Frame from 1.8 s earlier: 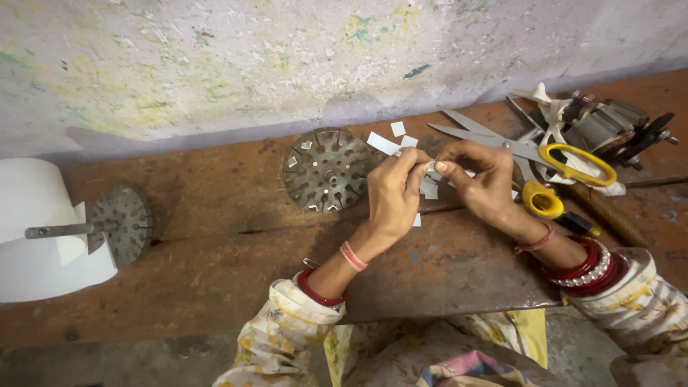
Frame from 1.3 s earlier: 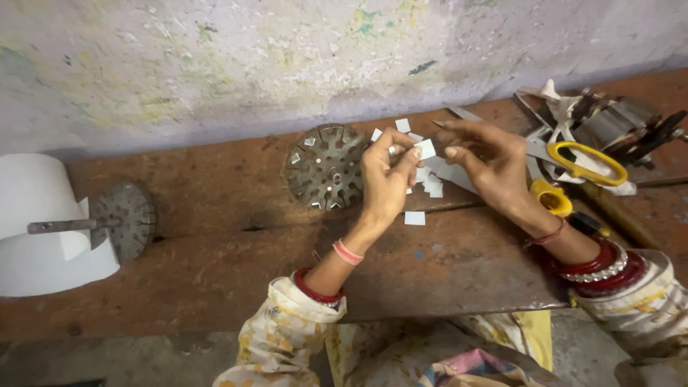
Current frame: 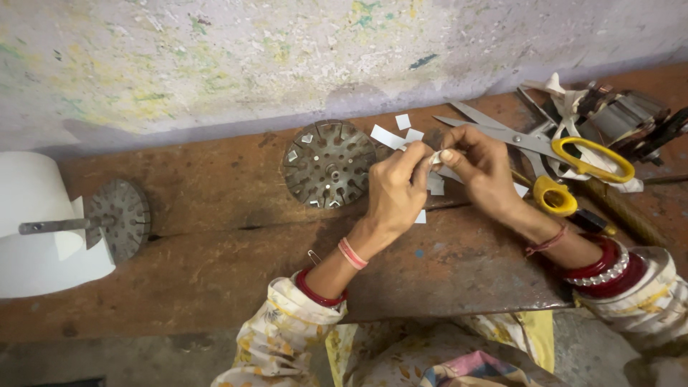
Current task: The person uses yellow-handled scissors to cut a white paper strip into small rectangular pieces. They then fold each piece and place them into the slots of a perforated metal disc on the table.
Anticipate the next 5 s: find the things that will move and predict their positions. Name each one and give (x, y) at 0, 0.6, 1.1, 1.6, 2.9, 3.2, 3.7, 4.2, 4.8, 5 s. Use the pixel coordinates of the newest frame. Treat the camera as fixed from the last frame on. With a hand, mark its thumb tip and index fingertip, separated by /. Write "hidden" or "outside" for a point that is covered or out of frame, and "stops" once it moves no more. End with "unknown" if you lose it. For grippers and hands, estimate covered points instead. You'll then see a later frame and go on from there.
small white paper piece: (436, 157) (437, 161) (423, 142) (427, 151) (440, 144) (439, 146) (437, 142) (440, 145) (439, 148) (439, 152)
left hand: (429, 158)/(429, 156) (426, 162)/(428, 160) (417, 143)/(416, 139) (420, 150)/(418, 150) (436, 156)/(438, 142) (435, 156)/(436, 145) (427, 151)/(430, 141) (432, 153)/(434, 144) (432, 150)/(408, 128) (430, 149)/(409, 141)
right hand: (442, 154)/(441, 150) (441, 155)/(444, 153) (448, 145)/(449, 127) (437, 164)/(435, 146) (447, 148)/(447, 144) (446, 150)/(446, 146) (441, 155)/(442, 131) (445, 153)/(442, 139) (446, 149)/(445, 142) (445, 151)/(445, 146)

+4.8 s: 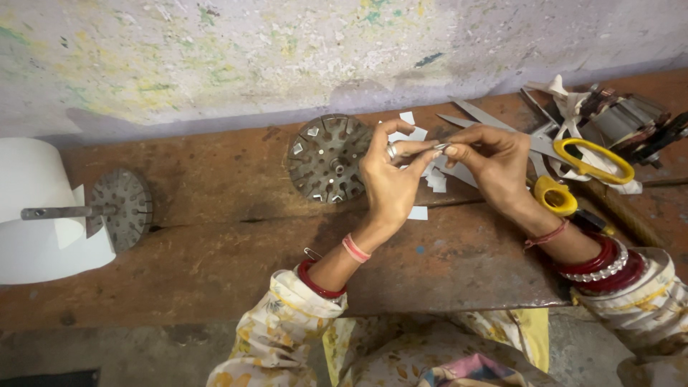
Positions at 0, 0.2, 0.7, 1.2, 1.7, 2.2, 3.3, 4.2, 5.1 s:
slotted metal disc: (332, 158) (332, 158) (332, 158) (332, 158) (332, 158) (342, 151) (368, 148) stops
small white paper piece: (441, 147) (441, 151) (437, 140) (442, 144) (443, 132) (437, 134) (374, 112) (366, 108) hidden
left hand: (434, 149)/(411, 126) (432, 148)/(412, 139) (431, 147)/(413, 134) (436, 151)/(425, 134) (349, 90)/(333, 77) (339, 116)/(344, 109) (349, 107)/(363, 109) (351, 110)/(365, 104) (347, 114)/(360, 107)
right hand: (448, 148)/(447, 141) (447, 150)/(447, 145) (441, 156)/(442, 130) (448, 153)/(449, 137) (450, 137)/(449, 127) (444, 139)/(442, 135) (380, 113)/(381, 111) (373, 101)/(380, 108) (363, 109)/(381, 116)

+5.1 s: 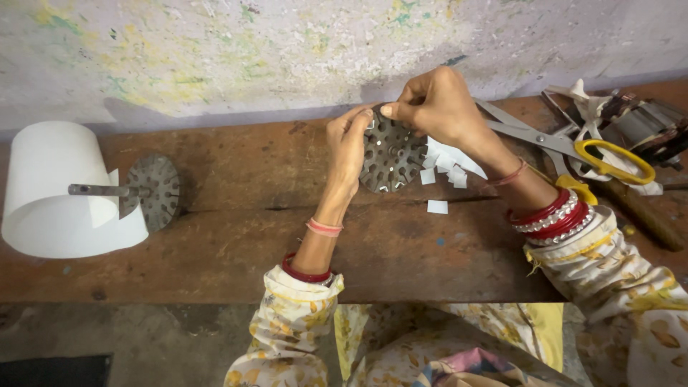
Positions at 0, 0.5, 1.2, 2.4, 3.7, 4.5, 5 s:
left hand: (368, 113)/(381, 107) (368, 113)/(381, 109) (367, 113)/(383, 110) (364, 115)/(377, 118) (364, 116)/(373, 115) (374, 117)/(365, 123) (377, 119)/(368, 113)
right hand: (384, 108)/(402, 116) (386, 113)/(398, 116) (395, 118)/(393, 104) (394, 112)/(394, 107) (392, 115)/(396, 110) (387, 112)/(389, 110) (441, 142)/(435, 138)

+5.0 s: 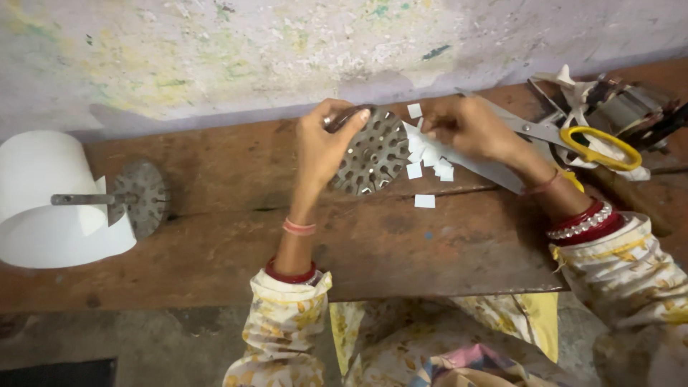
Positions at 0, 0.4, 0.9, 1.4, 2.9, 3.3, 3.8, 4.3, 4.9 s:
small white paper piece: (415, 111) (415, 111) (415, 111) (414, 110) (455, 123) (453, 127) stops
left hand: (365, 113)/(356, 108) (352, 108)/(343, 110) (355, 105)/(342, 103) (380, 117)/(371, 115) (449, 124)/(450, 127) (450, 129)/(450, 126) (446, 127)/(446, 129) (448, 123)/(450, 122) (451, 128)/(449, 128)
right hand: (432, 134)/(426, 130) (420, 143)/(415, 132) (431, 153)/(423, 146) (417, 113)/(413, 93) (468, 118)/(459, 119) (465, 126)/(454, 127) (455, 131)/(450, 130) (461, 125)/(453, 125) (461, 127)/(453, 128)

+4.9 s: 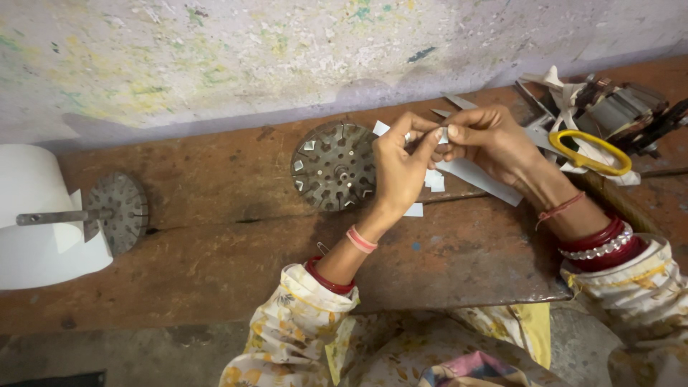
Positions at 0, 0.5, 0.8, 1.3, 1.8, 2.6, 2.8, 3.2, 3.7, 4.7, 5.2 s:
small white paper piece: (443, 134) (436, 136) (435, 134) (434, 131) (429, 129) (435, 133) (436, 135) (434, 131) (430, 126) (441, 132) (438, 132)
left hand: (439, 131)/(438, 131) (432, 132)/(434, 132) (431, 132)/(432, 132) (431, 130)/(430, 132) (426, 123)/(423, 124) (428, 131)/(429, 133) (433, 131)/(433, 133) (435, 129)/(428, 127) (427, 128)/(428, 125) (435, 132)/(437, 133) (433, 132)/(437, 131)
right hand: (450, 129)/(443, 130) (444, 132)/(437, 131) (442, 129)/(436, 132) (439, 130)/(435, 131) (437, 134)/(432, 128) (440, 138)/(432, 137) (436, 140)/(432, 137) (439, 137)/(447, 132) (443, 124)/(440, 120) (450, 122)/(441, 123) (445, 129)/(439, 126)

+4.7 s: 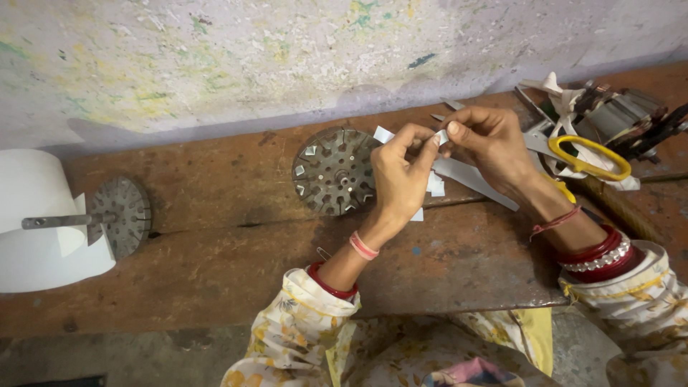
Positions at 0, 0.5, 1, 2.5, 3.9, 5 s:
right hand: (450, 127)/(442, 128) (445, 134)/(439, 131) (444, 136)/(440, 135) (446, 129)/(444, 131) (465, 111)/(452, 111) (456, 125)/(451, 129)

